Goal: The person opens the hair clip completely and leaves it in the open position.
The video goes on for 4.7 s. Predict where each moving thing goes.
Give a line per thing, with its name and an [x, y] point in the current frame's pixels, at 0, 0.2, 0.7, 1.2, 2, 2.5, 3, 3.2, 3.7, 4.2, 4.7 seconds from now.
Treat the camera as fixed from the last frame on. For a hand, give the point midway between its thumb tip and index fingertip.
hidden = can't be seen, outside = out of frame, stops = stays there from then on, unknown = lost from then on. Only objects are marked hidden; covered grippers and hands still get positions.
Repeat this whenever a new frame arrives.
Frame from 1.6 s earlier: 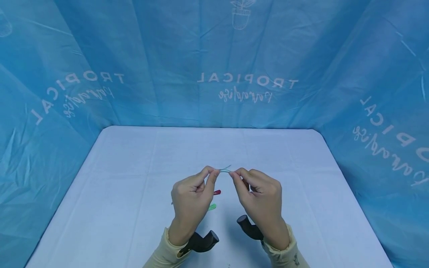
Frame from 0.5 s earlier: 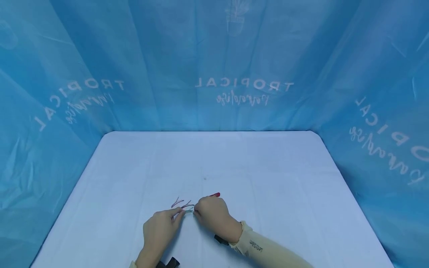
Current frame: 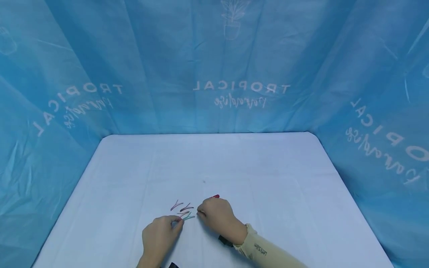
light green snap hair clip: [207, 212] [207, 212] [207, 214] [208, 214] [208, 194] [214, 178] [212, 179] stops
left hand: [182, 222] [185, 220] [206, 215] [206, 218] [205, 195] [208, 178] stops
right hand: [199, 213] [209, 208] [213, 212] [211, 213] [215, 195] [224, 180] [223, 183] stops

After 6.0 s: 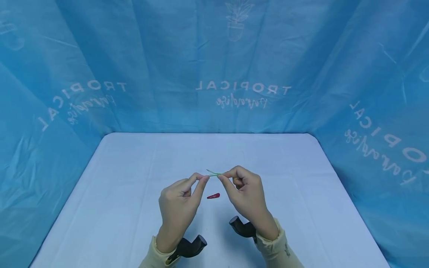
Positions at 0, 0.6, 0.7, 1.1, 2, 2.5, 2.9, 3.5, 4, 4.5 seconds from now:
light green snap hair clip: [214, 174] [188, 199] [188, 203] [187, 212] hidden hidden hidden hidden hidden hidden
red snap hair clip: [214, 196] [214, 196] [214, 196] [214, 196] [217, 196] [216, 195] [216, 195] [216, 195] [216, 176] [220, 164]
left hand: [206, 179] [186, 201] [184, 206] [183, 215] [213, 195] [212, 196] [212, 198] [210, 197] [211, 176] [213, 167]
right hand: [219, 179] [195, 199] [195, 203] [210, 197] [218, 193] [218, 194] [218, 196] [218, 197] [220, 180] [226, 169]

